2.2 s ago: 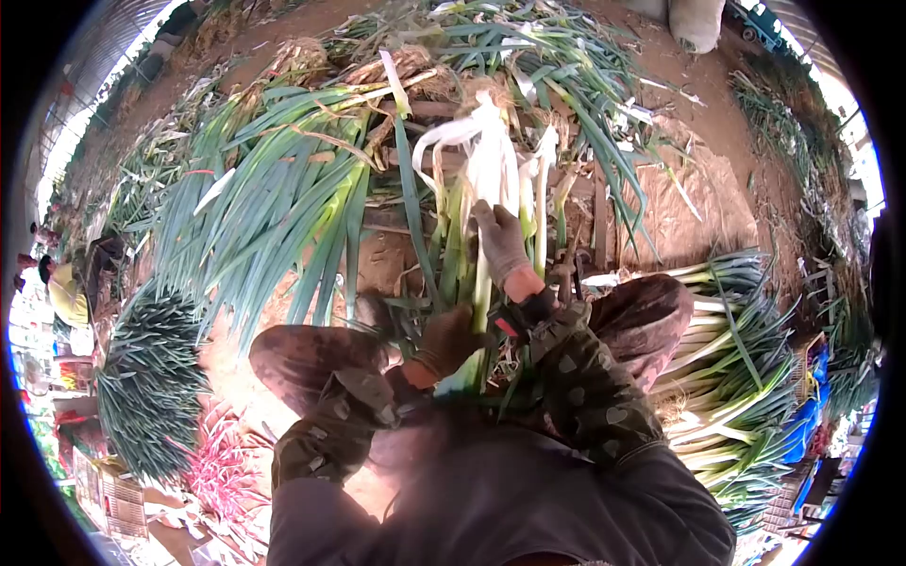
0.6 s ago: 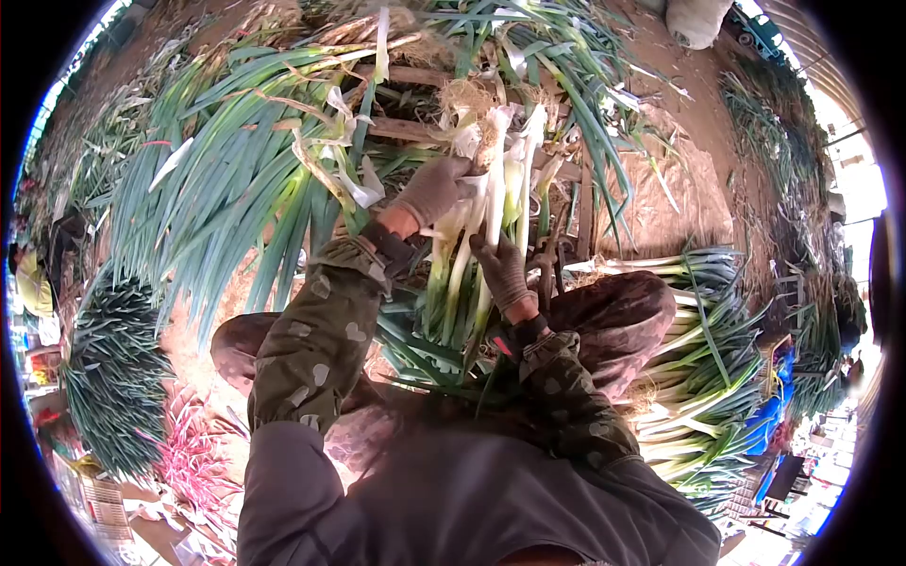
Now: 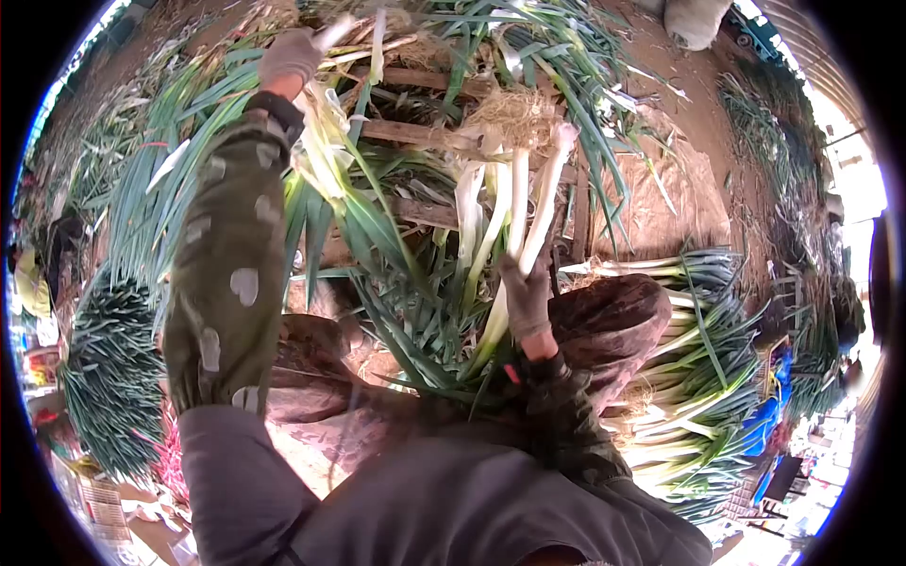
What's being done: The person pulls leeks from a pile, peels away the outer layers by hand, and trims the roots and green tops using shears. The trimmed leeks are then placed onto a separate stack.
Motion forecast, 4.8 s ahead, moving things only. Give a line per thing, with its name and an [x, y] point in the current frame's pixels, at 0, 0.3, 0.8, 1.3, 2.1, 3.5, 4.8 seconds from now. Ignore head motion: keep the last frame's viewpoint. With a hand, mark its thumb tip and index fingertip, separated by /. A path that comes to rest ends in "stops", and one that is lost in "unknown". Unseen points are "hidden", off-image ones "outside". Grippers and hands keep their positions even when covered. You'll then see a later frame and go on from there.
bunch of peeled white leeks: [512, 262] [498, 256] [503, 254] [504, 246] [505, 259] [449, 242] [579, 96]
left hand: [316, 46]/[305, 48] [477, 167]/[449, 114] [485, 154]/[479, 137] [496, 190]/[491, 174] [421, 106]/[398, 55] [454, 116]/[466, 93] [538, 349]/[539, 290]
right hand: [503, 256]/[501, 254] [483, 254]/[483, 250] [480, 256]/[483, 247] [484, 240]/[486, 229] [481, 261]/[488, 252] [474, 177]/[497, 121] unknown

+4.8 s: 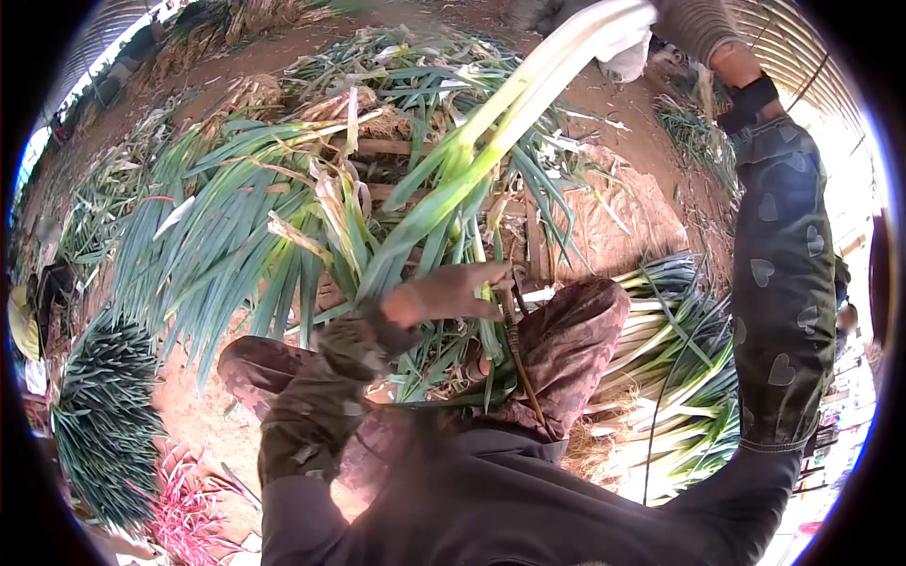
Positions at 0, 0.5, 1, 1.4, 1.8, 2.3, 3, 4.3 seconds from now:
bunch of peeled white leeks: [495, 127] [764, 168] [664, 397] [653, 351] hidden hidden hidden hidden
bundle of loose leek peels and leaves: [344, 233] [344, 233] [336, 225] [334, 209] [420, 203] hidden hidden hidden
long white-stemmed leeks: [478, 262] [478, 262] [478, 262] [478, 262] [478, 262] [475, 258] [441, 230] [536, 253]
left hand: [504, 316]/[499, 281] [416, 243]/[379, 213] [373, 235]/[316, 243] [340, 231]/[323, 225] [429, 283]/[423, 264] [472, 169]/[446, 165] [389, 103]/[387, 102] [526, 266]/[518, 261]
right hand: [641, 7]/[655, 4] [726, 262]/[727, 258] [645, 406]/[636, 411] [657, 356]/[676, 356] [505, 247]/[506, 243] [477, 237]/[486, 225] [456, 243]/[447, 247] [626, 213]/[622, 188]

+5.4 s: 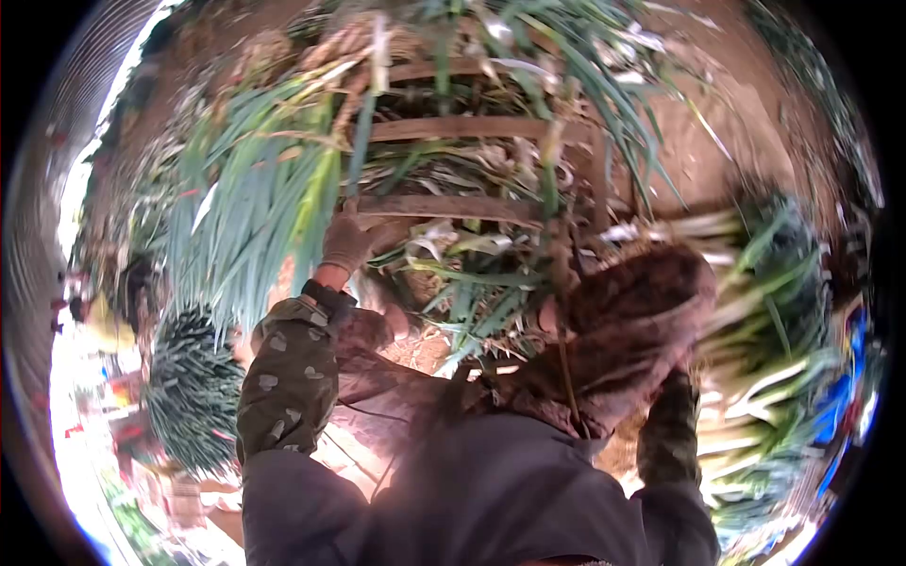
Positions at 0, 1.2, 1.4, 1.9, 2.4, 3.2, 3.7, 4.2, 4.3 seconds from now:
bunch of unpeeled leeks: [276, 141] [276, 141] [276, 141] [300, 127] [285, 146] [305, 133] [350, 153] [325, 146] [319, 160]
thick leek with fanned leaves: [319, 184] [319, 184] [319, 184] [317, 153] [388, 178] [414, 151] [439, 168] [471, 172] [464, 178]
left hand: [383, 226]/[356, 197] [297, 80]/[269, 54] [260, 153]/[225, 136] [258, 155]/[241, 144] [352, 210]/[339, 197] [266, 174]/[238, 162] [333, 217]/[318, 194] [274, 201]/[260, 195] [281, 194]/[261, 181]
right hand: [666, 329]/[675, 319] [405, 225]/[421, 195] [341, 198]/[370, 168] [305, 174]/[316, 168] [381, 193]/[392, 188] [371, 220]/[397, 169] [432, 220]/[444, 182] [465, 210]/[491, 184] [459, 222]/[488, 193]

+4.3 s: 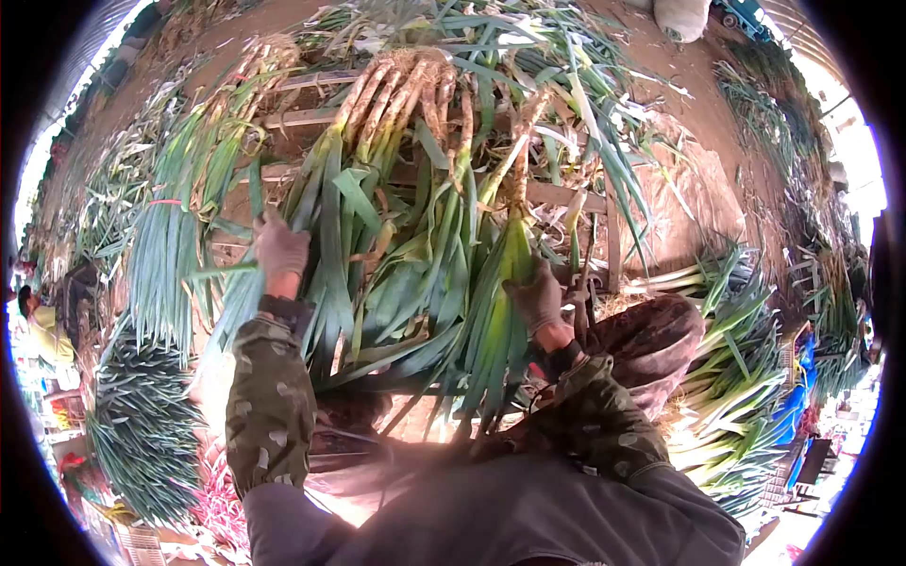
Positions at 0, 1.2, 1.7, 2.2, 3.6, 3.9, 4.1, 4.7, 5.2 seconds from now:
metal trimming tool with cord: [580, 294] [586, 304] [639, 326] [585, 307] [571, 353] [566, 354] [565, 343] [560, 294] [557, 221]
thick leek with fanned leaves: [512, 241] [540, 246] [544, 250] [553, 267] [555, 282] [551, 285] [547, 283] [548, 283] [549, 268]
left hand: [302, 228]/[277, 208] [514, 300]/[511, 277] [528, 321]/[518, 305] [526, 345]/[512, 315] [536, 345]/[524, 313] [538, 342]/[519, 311] [530, 347]/[516, 310] [524, 348]/[518, 309] [518, 345]/[512, 307]
right hand: [504, 283]/[530, 256] [567, 314]/[592, 282] [688, 272]/[679, 252] [570, 338]/[590, 310] [571, 389]/[591, 355] [567, 391]/[586, 357] [566, 375]/[580, 353] [561, 331]/[579, 302] [556, 245]/[570, 231]

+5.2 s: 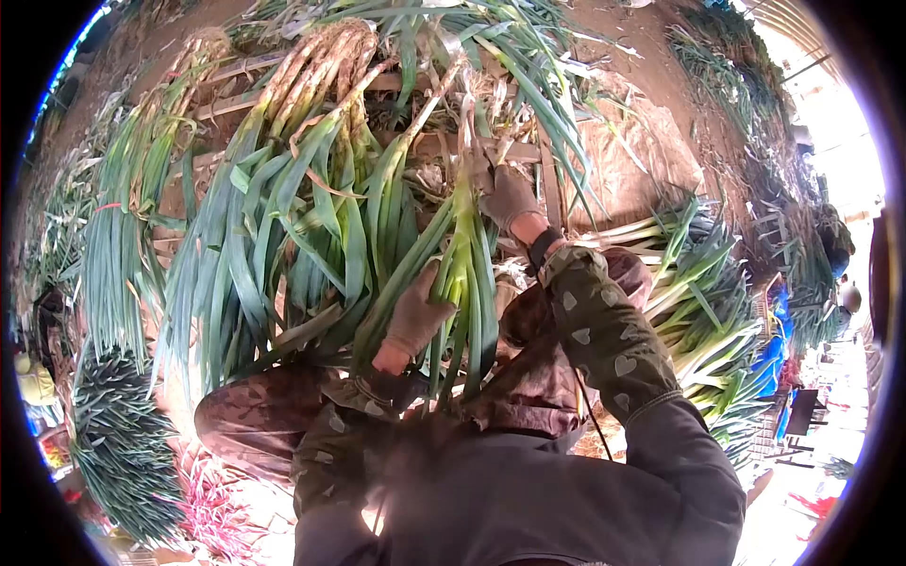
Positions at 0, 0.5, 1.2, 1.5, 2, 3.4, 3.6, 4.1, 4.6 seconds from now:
metal trimming tool with cord: [481, 170] [514, 257] [532, 248] [463, 224] [472, 250] [446, 207] [449, 181] [451, 128] [411, 206]
thick leek with fanned leaves: [464, 212] [472, 214] [511, 248] [498, 210] stops
slender leek: [391, 163] [391, 163] [391, 163] [385, 169] [431, 197] [423, 206] [423, 199] [421, 211] [427, 196]
left hand: [449, 304]/[439, 264] [456, 293]/[446, 248] [493, 316]/[485, 272] [402, 205]/[399, 199] [435, 219]/[411, 209] [411, 209]/[403, 212] [410, 207]/[403, 211] [410, 207]/[403, 219] [321, 152]/[301, 136]
right hand: [483, 195]/[498, 180] [515, 296]/[529, 266] [530, 282]/[536, 258] [464, 266]/[471, 236] [476, 293]/[484, 261] [449, 246]/[465, 219] [451, 211]/[466, 194] [447, 157]/[461, 150] [424, 243]/[424, 221]

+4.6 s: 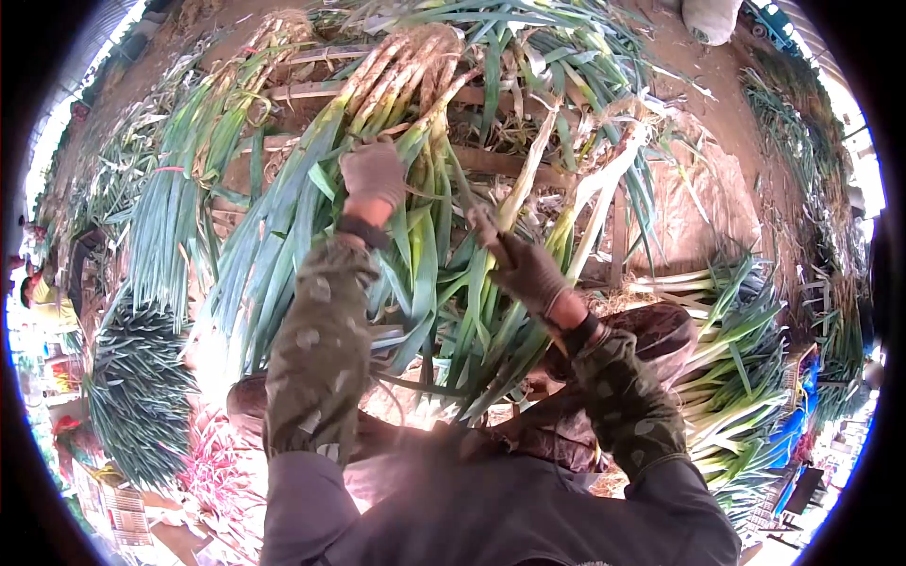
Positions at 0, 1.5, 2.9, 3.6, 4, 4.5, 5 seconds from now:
metal trimming tool with cord: [486, 231] [519, 325] [495, 288] [491, 248] [498, 206] [540, 227] [508, 165]
leek with bent leaves: [403, 149] [469, 256] [462, 246] [457, 237] [465, 224] [477, 236] [477, 229]
left hand: [402, 160]/[384, 140] [460, 265]/[472, 268] [443, 276]/[464, 275] [438, 291]/[456, 289] [444, 290]/[461, 287] [466, 275]/[466, 284] [464, 279]/[467, 278]
right hand: [493, 270]/[496, 248] [512, 373]/[531, 331] [502, 323]/[517, 302] [501, 286]/[513, 264] [500, 241]/[513, 223] [536, 267]/[547, 251] [516, 198]/[527, 188]

